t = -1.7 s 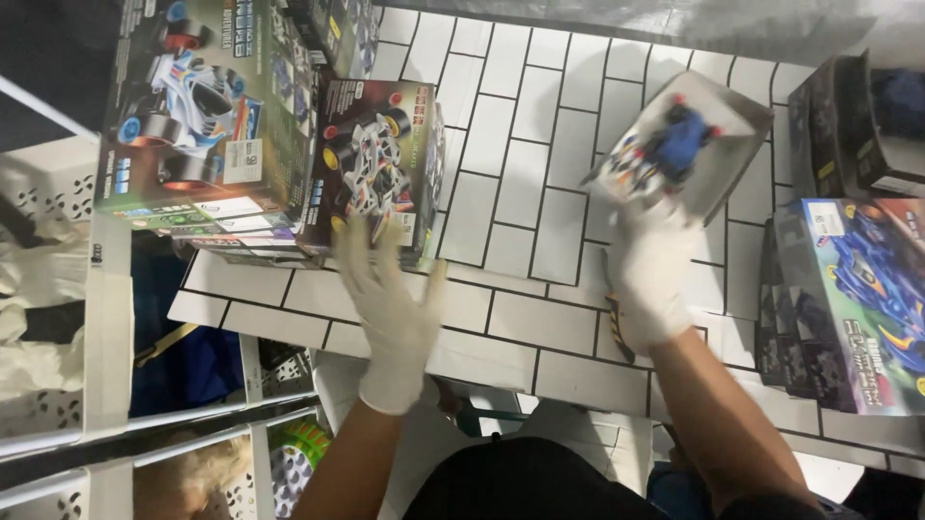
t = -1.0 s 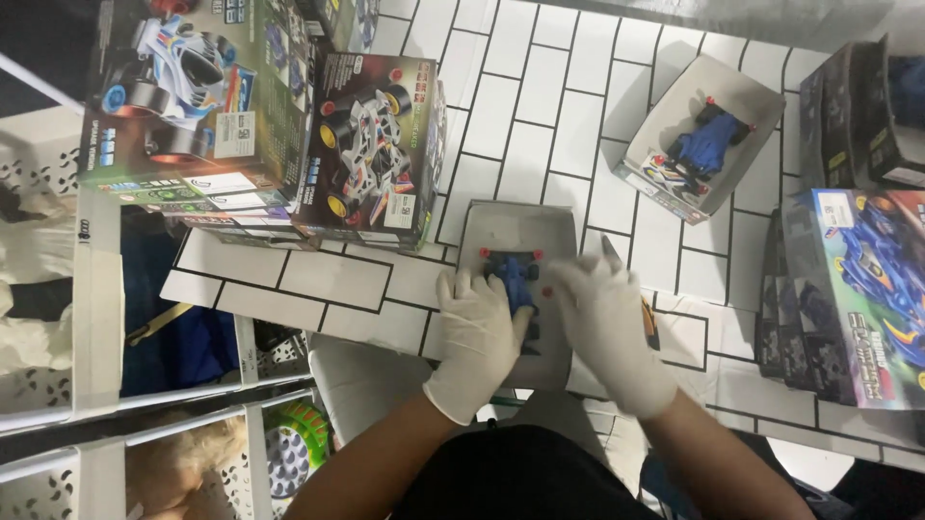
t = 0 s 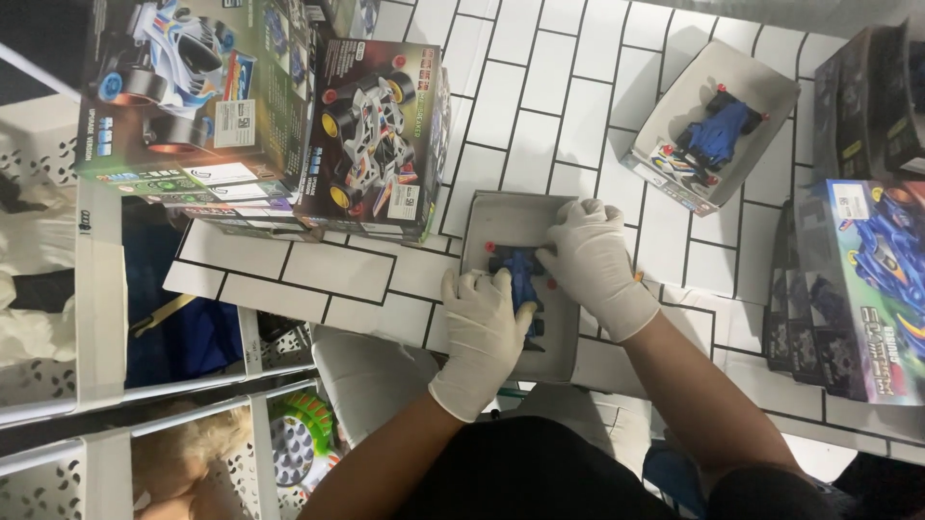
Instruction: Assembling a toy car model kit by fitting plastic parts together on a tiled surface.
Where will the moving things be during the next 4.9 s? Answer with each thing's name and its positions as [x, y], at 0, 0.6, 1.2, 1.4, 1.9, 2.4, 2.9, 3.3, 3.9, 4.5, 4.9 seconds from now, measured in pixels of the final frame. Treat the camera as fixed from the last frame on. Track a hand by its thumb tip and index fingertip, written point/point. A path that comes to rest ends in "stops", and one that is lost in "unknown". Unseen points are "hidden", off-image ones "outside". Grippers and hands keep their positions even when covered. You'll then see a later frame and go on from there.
blue toy car body shell: [519, 277] [519, 271] [520, 262] [528, 259] [508, 256] [488, 244] [498, 241] [516, 260] [526, 268] [523, 273] [528, 275]
black toy car chassis: [519, 289] [520, 279] [521, 266] [530, 263] [503, 255] [484, 247] [496, 243] [515, 262] [521, 269] [523, 273] [529, 274]
left hand: [532, 306]/[501, 278] [532, 306]/[500, 289] [536, 287]/[490, 222] [557, 272]/[505, 221] [525, 245]/[519, 232] [496, 229]/[483, 217] [499, 227]/[489, 215] [518, 242]/[523, 239] [539, 273]/[520, 242] [548, 287]/[529, 263] [551, 285]/[529, 258]
right hand: [545, 255]/[552, 245] [482, 250]/[495, 240] [594, 267]/[594, 249] [556, 311]/[565, 264] [535, 310]/[551, 285] [548, 299]/[555, 288] [538, 310]/[543, 299] [557, 315]/[571, 261] [528, 323]/[549, 266] [527, 332]/[544, 309] [530, 332]/[555, 313]

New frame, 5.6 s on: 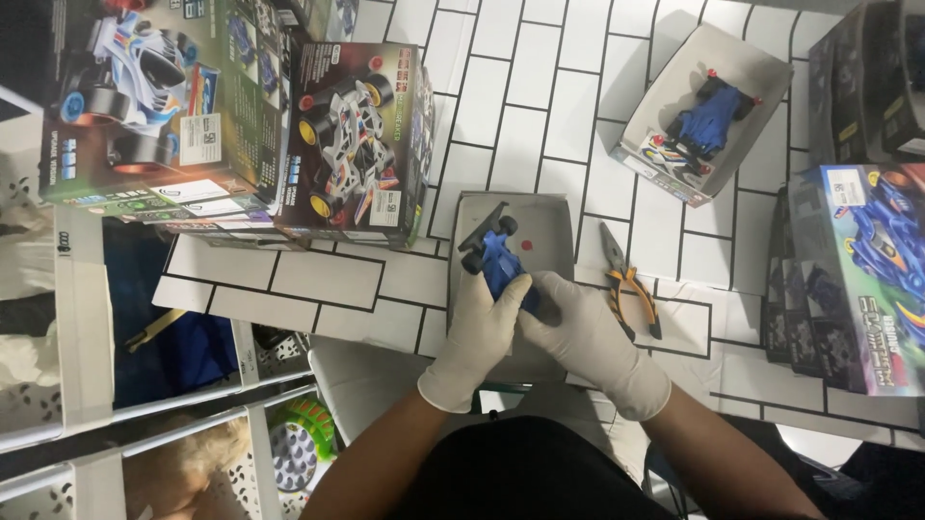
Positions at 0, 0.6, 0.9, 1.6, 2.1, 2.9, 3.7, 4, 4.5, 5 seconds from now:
blue toy car body shell: [506, 272] [510, 252] [530, 272] [481, 345] stops
black toy car chassis: [504, 272] [508, 266] [450, 261] [469, 287] [484, 285] [505, 282] [512, 287] [520, 292] [534, 303] [534, 303]
left hand: [523, 269]/[501, 239] [521, 247]/[516, 236] [446, 249]/[463, 240] [476, 253]/[459, 246] [526, 283]/[536, 231] [503, 227]/[503, 214] [473, 266]/[471, 253] [476, 270]/[481, 249] [470, 265]/[470, 242] [499, 265]/[497, 242]
right hand: [507, 315]/[521, 287] [503, 319]/[525, 247] [530, 309]/[552, 253] [606, 277]/[599, 263] [540, 266]/[527, 246] [524, 226]/[519, 215] [516, 266]/[515, 251] [502, 272]/[499, 249] [490, 261]/[496, 262] [488, 252]/[484, 238]

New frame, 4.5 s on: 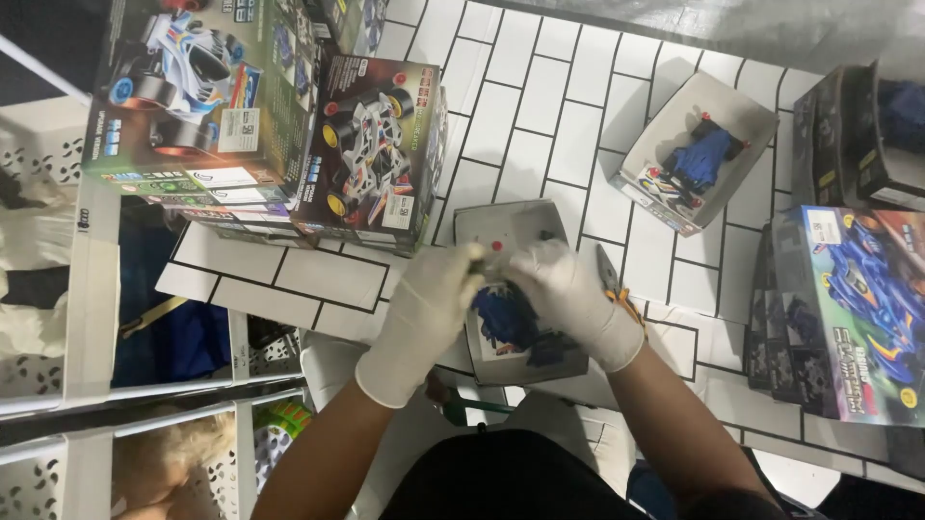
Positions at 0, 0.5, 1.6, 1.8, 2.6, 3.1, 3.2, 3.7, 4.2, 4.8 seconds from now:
black toy car chassis: [539, 318] [539, 318] [539, 318] [539, 318] [513, 290] [498, 295] [496, 292] [481, 281] [482, 279] [500, 284]
left hand: [478, 275]/[479, 254] [505, 277]/[505, 255] [521, 259]/[522, 237] [510, 259]/[506, 235] [520, 296]/[498, 256] [492, 296]/[480, 261] [490, 294]/[480, 256] [479, 290]/[469, 245] [473, 286]/[461, 244] [502, 322]/[507, 278]
right hand: [496, 273]/[503, 274] [496, 264]/[493, 251] [517, 260]/[515, 256] [532, 246]/[519, 229] [517, 275]/[523, 260] [528, 261]/[523, 252] [533, 258]/[525, 247] [514, 268]/[512, 257] [531, 267]/[532, 258] [515, 307]/[522, 265]

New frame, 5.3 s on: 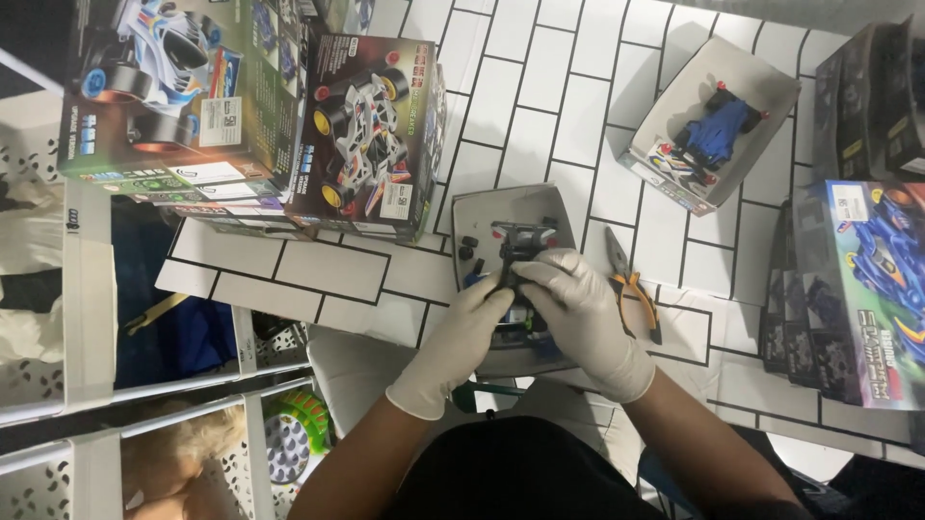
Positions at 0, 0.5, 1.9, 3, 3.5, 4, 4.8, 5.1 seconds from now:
black toy car chassis: [522, 274] [512, 267] [525, 299] stops
black toy wheel with axle: hidden hidden hidden [466, 327] [463, 296] [504, 265] [523, 233] [529, 223]
left hand: [521, 285]/[522, 264] [537, 277]/[488, 239] [514, 246]/[516, 223] [465, 335]/[475, 313] [475, 313]/[469, 278] [498, 284]/[505, 265] [498, 261]/[506, 240] [495, 270]/[504, 238]
right hand: [524, 279]/[520, 264] [520, 306]/[522, 289] [527, 232]/[521, 221] [508, 356]/[498, 301] [546, 278]/[538, 265] [495, 292]/[494, 277] [516, 256]/[509, 244] [534, 223]/[524, 202]

